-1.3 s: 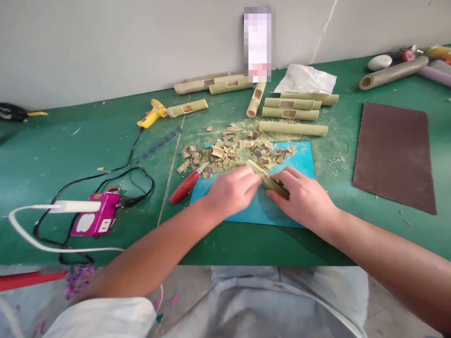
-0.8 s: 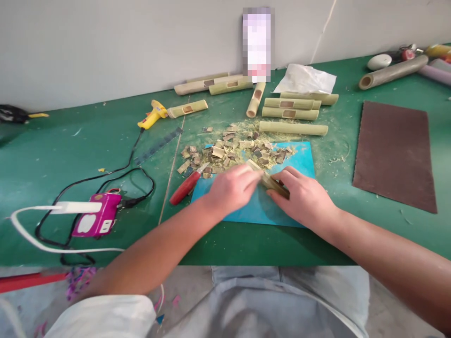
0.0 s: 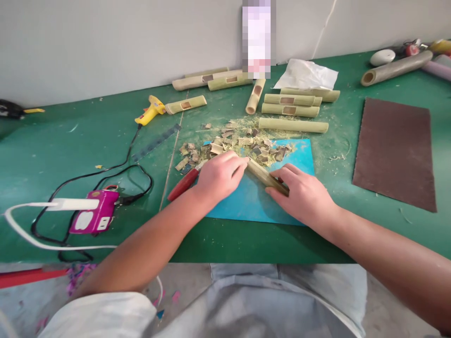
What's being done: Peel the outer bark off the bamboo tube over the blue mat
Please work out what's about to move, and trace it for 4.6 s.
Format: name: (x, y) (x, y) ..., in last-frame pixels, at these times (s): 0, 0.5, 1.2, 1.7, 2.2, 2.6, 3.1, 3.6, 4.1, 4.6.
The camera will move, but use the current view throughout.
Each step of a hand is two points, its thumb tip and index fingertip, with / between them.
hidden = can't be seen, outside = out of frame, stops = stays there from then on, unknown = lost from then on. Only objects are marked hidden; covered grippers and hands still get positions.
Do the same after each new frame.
left hand: (252, 173)/(254, 173) (256, 176)/(257, 175) (257, 178)/(258, 176) (257, 177)/(259, 175) (250, 170)/(253, 166) (253, 173)/(256, 168) (256, 176)/(260, 170) stops
right hand: (271, 189)/(273, 183) (271, 189)/(273, 184) (271, 189)/(273, 184) (271, 189)/(272, 184) (273, 193)/(277, 189) (274, 191)/(278, 186) (275, 188)/(280, 187) stops

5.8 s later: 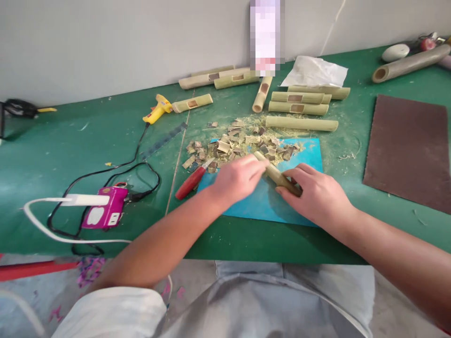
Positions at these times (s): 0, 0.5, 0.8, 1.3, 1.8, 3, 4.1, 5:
left hand: (266, 171)/(269, 166) (267, 172)/(271, 166) (265, 168)/(269, 164) (258, 160)/(263, 156) (265, 172)/(269, 167) stops

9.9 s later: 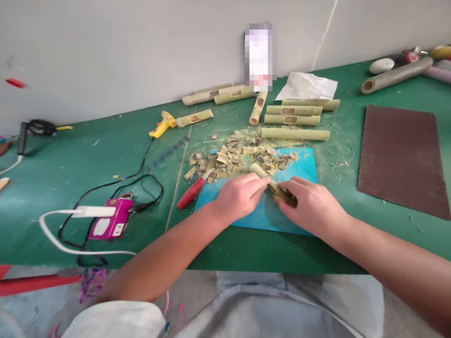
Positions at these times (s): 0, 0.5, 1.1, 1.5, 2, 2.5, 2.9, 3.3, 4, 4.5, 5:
small metal scraper blade: (271, 177) (268, 176) hidden hidden hidden hidden (260, 171) hidden hidden hidden hidden
right hand: (280, 196)/(281, 195) (280, 196)/(280, 194) (225, 178)/(231, 178) unknown

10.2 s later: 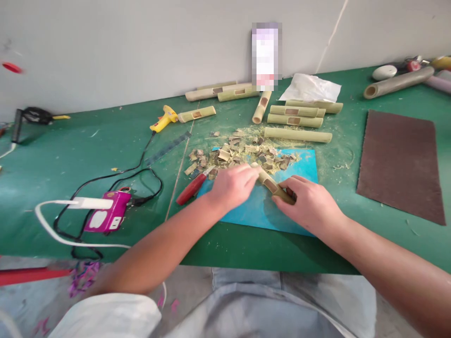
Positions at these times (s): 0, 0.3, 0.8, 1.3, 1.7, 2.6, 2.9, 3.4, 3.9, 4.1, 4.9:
left hand: (257, 173)/(260, 171) (258, 176)/(263, 172) (260, 177)/(264, 173) (260, 177)/(265, 173) (258, 173)/(263, 170) (265, 182)/(270, 175) stops

